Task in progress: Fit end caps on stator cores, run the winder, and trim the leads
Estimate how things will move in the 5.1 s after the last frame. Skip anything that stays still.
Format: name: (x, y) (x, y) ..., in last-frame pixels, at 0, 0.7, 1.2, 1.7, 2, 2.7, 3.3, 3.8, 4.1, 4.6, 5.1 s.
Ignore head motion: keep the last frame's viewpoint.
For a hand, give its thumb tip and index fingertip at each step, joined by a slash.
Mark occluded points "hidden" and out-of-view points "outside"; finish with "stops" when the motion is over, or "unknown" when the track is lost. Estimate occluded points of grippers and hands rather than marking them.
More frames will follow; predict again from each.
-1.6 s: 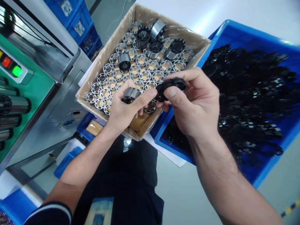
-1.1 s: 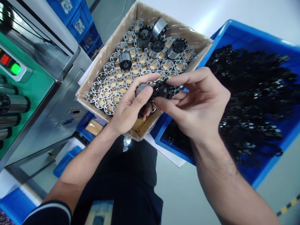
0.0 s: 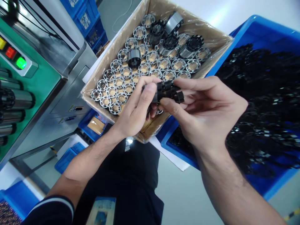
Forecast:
steel stator core: (154, 92) (153, 95) (152, 57) (151, 10) (149, 15) stops
steel stator core: (149, 112) (147, 114) (144, 102) (141, 91) (139, 85) (148, 96) (151, 97) (138, 94) (130, 91) (154, 95) (155, 98)
black plastic end caps: (170, 92) (168, 98) (188, 74) (188, 74) (183, 80) (162, 98) (164, 98) (181, 91) (176, 97) (165, 98) (159, 98)
right hand: (152, 105)/(174, 85) (152, 108)/(170, 89) (190, 81)/(201, 59) (191, 88)/(207, 61) (177, 100)/(195, 68) (152, 110)/(163, 87) (151, 113)/(167, 87) (164, 114)/(186, 88) (178, 98)/(180, 84) (171, 94)/(170, 90) (163, 94)/(157, 100)

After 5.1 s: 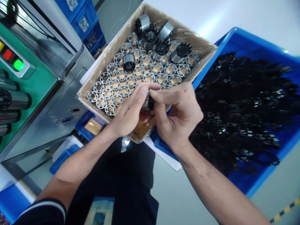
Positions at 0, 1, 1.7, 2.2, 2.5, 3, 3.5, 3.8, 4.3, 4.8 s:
steel stator core: (148, 100) (179, 36) stops
black plastic end caps: (152, 100) (178, 32) stops
steel stator core: hidden hidden (145, 79) (147, 95) (143, 98) (141, 97) (144, 98) (146, 98) (150, 98) (142, 106)
steel stator core: hidden hidden (144, 101) (140, 111) (140, 115) (138, 113) (140, 112) (142, 113) hidden hidden
handful of black plastic end caps: hidden hidden hidden (212, 86) (234, 81) (166, 103) (167, 103) (167, 103) (170, 105) (177, 108)
left hand: (152, 82)/(161, 90) (121, 93)/(126, 88) (140, 102)/(143, 90) (155, 95)/(148, 97) (162, 98)/(156, 96) (135, 75)/(153, 89) (147, 80)/(159, 88) (154, 82)/(160, 89) (153, 92)/(163, 89) (175, 114)/(160, 105)

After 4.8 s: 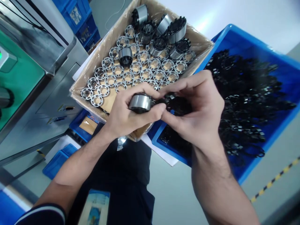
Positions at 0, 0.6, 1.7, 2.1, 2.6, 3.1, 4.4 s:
steel stator core: (140, 103) (139, 92) (123, 105) (129, 110) hidden hidden hidden
steel stator core: hidden (136, 111) (129, 94) (127, 88) (141, 107) (140, 106) (146, 111)
handful of black plastic end caps: (177, 104) (184, 100) (209, 88) (178, 96) (192, 95) (174, 102) (172, 116)
left hand: (176, 110)/(158, 102) (136, 70)/(149, 88) (134, 113)/(132, 96) (141, 88)/(136, 79) (188, 115)/(156, 111) (169, 107)/(149, 108) (153, 99)/(159, 91)
right hand: (143, 116)/(162, 90) (155, 102)/(169, 76) (167, 103)/(184, 78) (167, 88)/(166, 85) (193, 93)/(186, 89) (155, 99)/(160, 97) (153, 105)/(153, 113)

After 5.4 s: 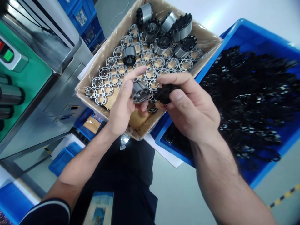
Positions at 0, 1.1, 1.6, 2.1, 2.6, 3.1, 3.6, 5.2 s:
steel stator core: hidden hidden hidden (148, 117) (140, 118) stops
steel stator core: (141, 91) (149, 98) (150, 101) (136, 106) (127, 109) stops
stator core with black cap: (129, 56) (129, 56) (129, 56) (129, 56) (129, 56) (117, 99) (132, 114) (113, 108)
left hand: (132, 81)/(150, 70) (146, 87)/(157, 94) (151, 94)/(163, 98) (152, 121)/(152, 113) (108, 146)/(111, 143) (100, 144)/(102, 144) (76, 151)/(76, 152) (97, 185)/(99, 162)

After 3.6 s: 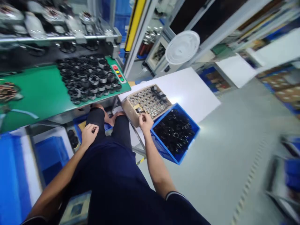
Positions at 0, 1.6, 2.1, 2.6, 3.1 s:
stator core with black cap: (143, 117) (139, 109) (139, 109) hidden hidden
blue-handled wire cutters: (14, 112) (131, 67) (109, 13) (112, 99) (107, 94)
left hand: (101, 126)/(98, 128) (121, 141)/(123, 132) (121, 133)/(121, 130) (123, 133)/(124, 128) (121, 134)/(122, 130)
right hand: (138, 113)/(142, 110) (126, 73)/(117, 61) (92, 9)/(98, 16) (97, 81)/(101, 83) (100, 79)/(99, 80)

